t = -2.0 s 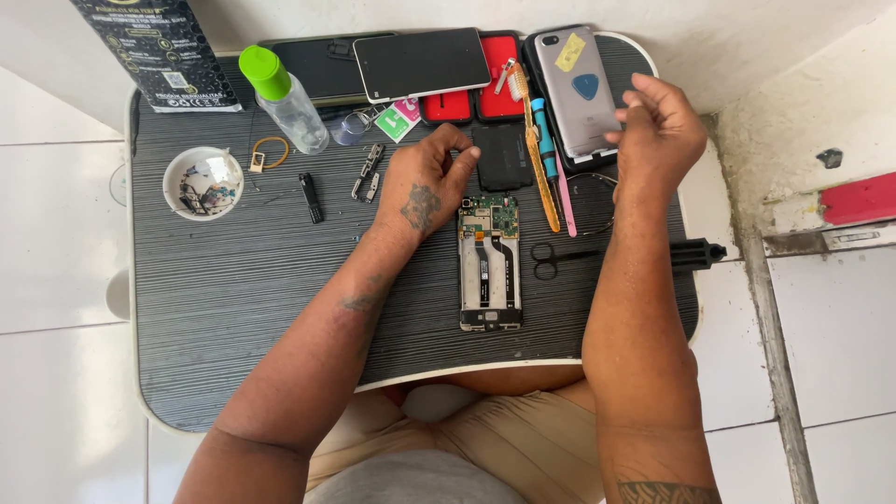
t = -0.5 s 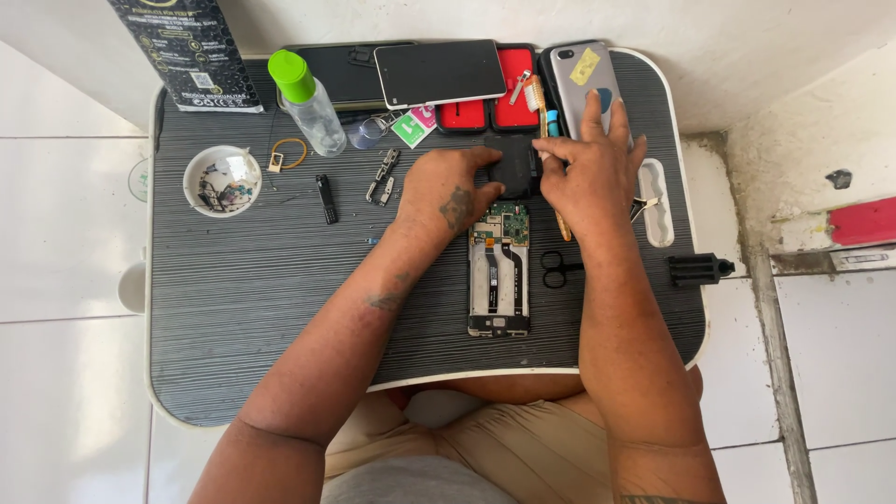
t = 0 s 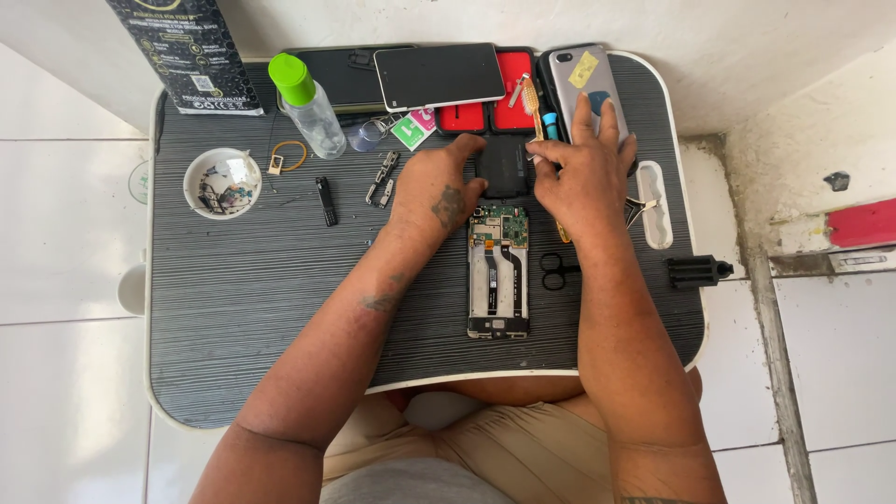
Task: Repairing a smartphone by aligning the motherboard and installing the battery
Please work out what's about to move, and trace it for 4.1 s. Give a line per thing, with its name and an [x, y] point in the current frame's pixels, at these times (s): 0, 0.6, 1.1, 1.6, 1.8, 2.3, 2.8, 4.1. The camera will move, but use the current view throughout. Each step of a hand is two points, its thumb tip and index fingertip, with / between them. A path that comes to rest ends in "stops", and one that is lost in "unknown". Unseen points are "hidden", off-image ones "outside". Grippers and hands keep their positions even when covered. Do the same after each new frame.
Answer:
black phone battery: [504, 165] [501, 167] [501, 167] [502, 166] [502, 164] [499, 159] [517, 150] [535, 197]
left hand: [482, 185]/[478, 146] [473, 198]/[483, 151] [475, 199]/[480, 151] [476, 198]/[478, 157] [473, 199]/[477, 150] [473, 193]/[474, 153] [479, 175]/[472, 147] [511, 202]/[511, 195]
right hand: [541, 164]/[527, 152] [532, 168]/[523, 157] [537, 147]/[526, 115] [531, 133]/[525, 93] [531, 124]/[522, 90] [524, 140]/[524, 103] [541, 147]/[560, 85] [555, 192]/[559, 177]

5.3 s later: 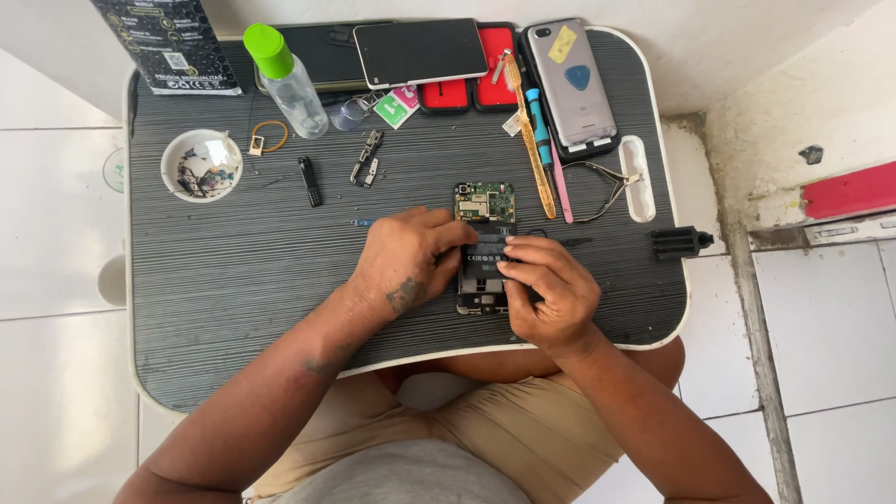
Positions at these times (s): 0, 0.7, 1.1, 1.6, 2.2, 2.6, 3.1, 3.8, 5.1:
black phone battery: [486, 256] [481, 271] [480, 271] [484, 263] [482, 261] [482, 260] [482, 258] [483, 257] [485, 238]
opened smartphone with exposed motherboard: [484, 246] [484, 246] [484, 246] [484, 246] [484, 246] [484, 246] [480, 245] [485, 244] [477, 222]
left hand: [459, 248]/[466, 246] [458, 267]/[462, 268] [454, 269]/[464, 269] [456, 264]/[465, 262] [455, 269]/[466, 261] [456, 271]/[466, 261] [457, 271]/[463, 262] [470, 263]/[460, 245] [478, 223]/[466, 193]
right hand: [507, 263]/[497, 268] [499, 290]/[491, 290] [495, 293]/[489, 290] [497, 287]/[490, 282] [499, 281]/[489, 277] [500, 283]/[487, 272] [508, 286]/[483, 271] [492, 288]/[480, 275] [499, 162]/[472, 137]

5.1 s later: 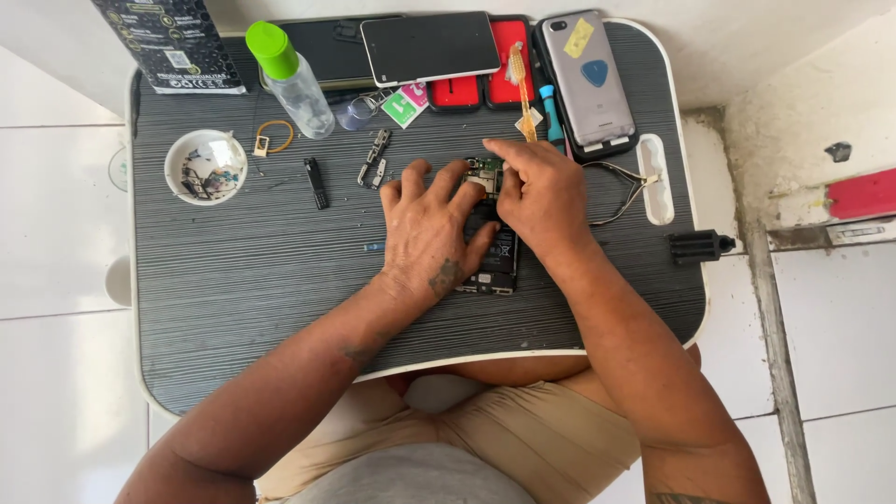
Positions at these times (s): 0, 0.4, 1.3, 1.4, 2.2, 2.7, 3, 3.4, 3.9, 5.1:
right hand: [512, 164]/[485, 138] [517, 165]/[493, 140] [515, 171]/[491, 150] [514, 171]/[490, 150] [517, 174]/[489, 165] [521, 185]/[489, 173] [525, 184]/[493, 171] stops

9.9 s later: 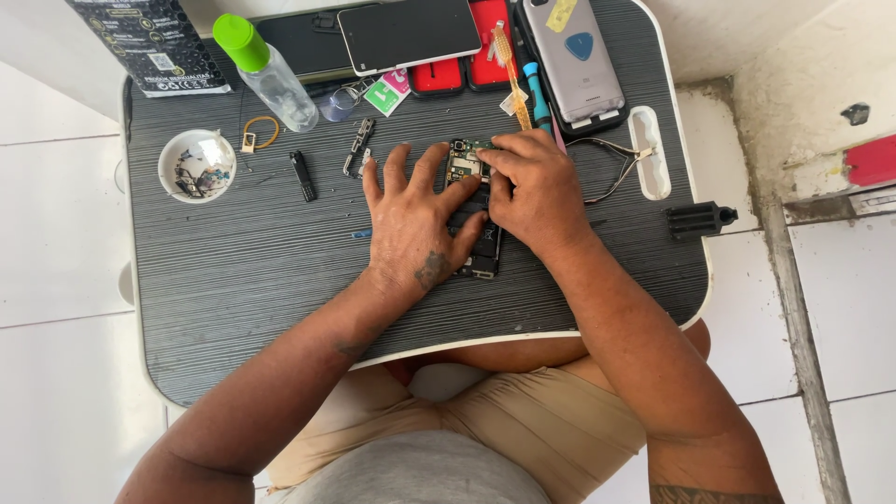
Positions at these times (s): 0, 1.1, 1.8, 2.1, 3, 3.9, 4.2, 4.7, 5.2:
left hand: [480, 216]/[472, 183] [477, 214]/[472, 182] [479, 219]/[471, 183] [481, 214]/[472, 184] [481, 218]/[471, 188] [481, 214]/[471, 183] [477, 211]/[470, 184] [478, 217]/[467, 180] [470, 221]/[457, 152]

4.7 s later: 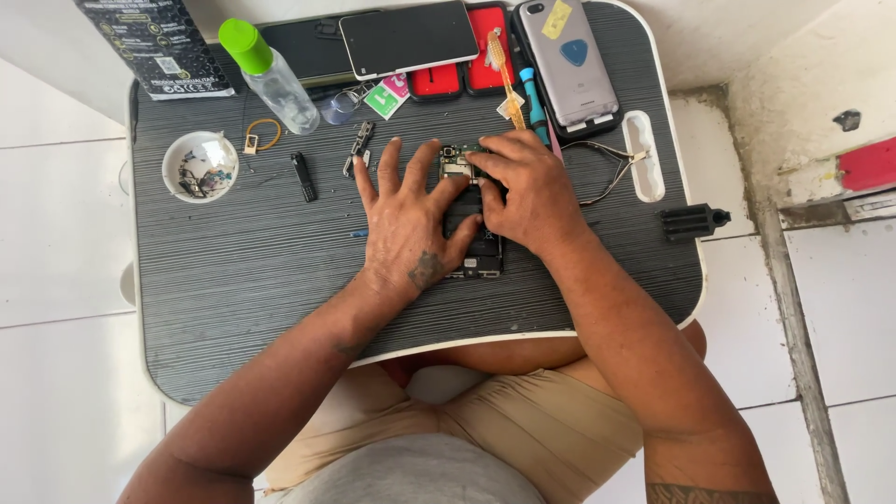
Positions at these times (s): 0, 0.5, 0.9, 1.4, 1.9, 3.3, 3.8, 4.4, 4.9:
black phone battery: [476, 224] [476, 224] [476, 224] [476, 224] [476, 224] [482, 156] [479, 146] stops
opened smartphone with exposed motherboard: [472, 210] [472, 209] [473, 207] [477, 209] [471, 198] [485, 140] [482, 131] stops
left hand: [475, 218]/[464, 182] [466, 222]/[453, 154] [468, 220]/[453, 138] [471, 221]/[450, 132] [467, 213]/[428, 126] [476, 145]/[469, 107] [471, 132]/[464, 96] [472, 130]/[471, 82] [472, 131]/[479, 104]
right hand: [483, 180]/[468, 156] [486, 178]/[471, 155] [485, 169]/[460, 125] [481, 139]/[455, 90] [486, 124]/[460, 68] [494, 144]/[524, 52] [473, 145]/[520, 60] [483, 144]/[536, 53] [483, 145]/[531, 51]

